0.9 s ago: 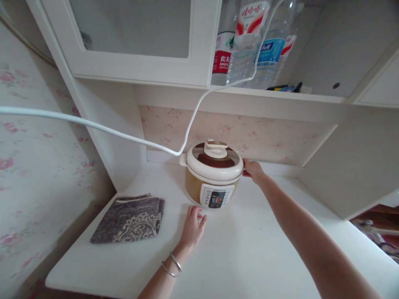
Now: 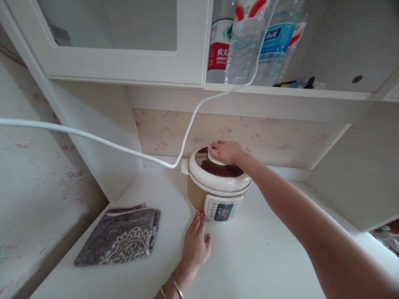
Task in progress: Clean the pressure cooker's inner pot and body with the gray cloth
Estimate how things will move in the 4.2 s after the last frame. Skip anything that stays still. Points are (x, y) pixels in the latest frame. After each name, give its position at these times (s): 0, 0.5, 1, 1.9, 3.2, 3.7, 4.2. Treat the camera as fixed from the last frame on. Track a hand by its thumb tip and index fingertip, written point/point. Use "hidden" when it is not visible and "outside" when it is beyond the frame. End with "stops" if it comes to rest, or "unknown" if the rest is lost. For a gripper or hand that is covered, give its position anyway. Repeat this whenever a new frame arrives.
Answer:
round pressure cooker lid: (219, 167) (219, 165) (220, 164) (220, 160) (306, 196) hidden hidden
left hand: (207, 235)/(205, 215) (208, 230)/(203, 211) stops
right hand: (209, 149)/(213, 148) (207, 148)/(214, 148) (208, 145)/(214, 146) (210, 138)/(220, 140) (320, 183)/(292, 169) unknown

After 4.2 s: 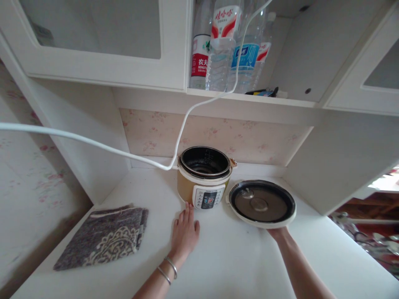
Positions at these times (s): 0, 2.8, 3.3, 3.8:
gold inner pot with black interior: (204, 163) (131, 148) (125, 177) (131, 186)
gray patterned cloth: (106, 237) (106, 237) (106, 237) (121, 250)
left hand: (194, 221)/(192, 205) (100, 148)/(90, 153) (100, 177)/(92, 179) (108, 186)/(100, 188)

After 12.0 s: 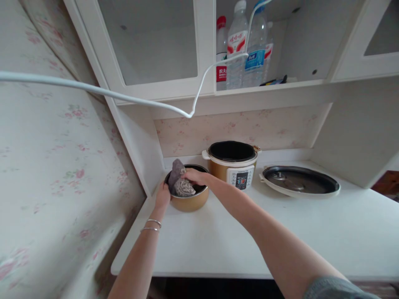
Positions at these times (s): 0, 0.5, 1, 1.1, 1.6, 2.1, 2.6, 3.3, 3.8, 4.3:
gray patterned cloth: (180, 180) (213, 166) (206, 182) (208, 183) (209, 187) (208, 189) (206, 188) stops
right hand: (183, 178)/(182, 176) (218, 169)/(215, 162) (205, 201)/(209, 183) (205, 202)/(209, 185) (208, 209)/(208, 190) (208, 209)/(208, 190) (207, 207)/(206, 189) stops

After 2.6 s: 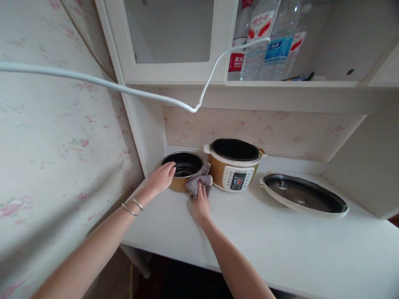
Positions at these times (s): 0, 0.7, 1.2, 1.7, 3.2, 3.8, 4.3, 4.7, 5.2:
gold inner pot with black interior: (183, 170) (179, 170) (178, 171) (176, 173) (173, 178) (172, 180) (174, 175) (176, 176) (178, 175)
left hand: (174, 169)/(176, 164) (178, 177)/(182, 173) (168, 178)/(168, 175) (158, 176)/(161, 171) (153, 175)/(154, 174) (164, 197)/(168, 188) (186, 192)/(192, 182) (158, 175)/(159, 169) (181, 197)/(183, 184)

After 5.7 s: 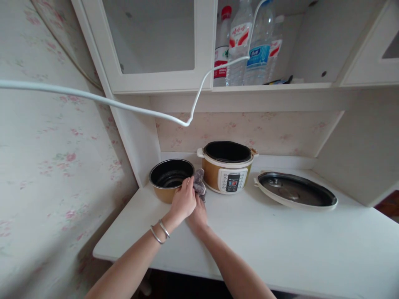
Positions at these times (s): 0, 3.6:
gold inner pot with black interior: (171, 179) (174, 171)
left hand: (193, 190)/(194, 177) (245, 154)/(247, 152)

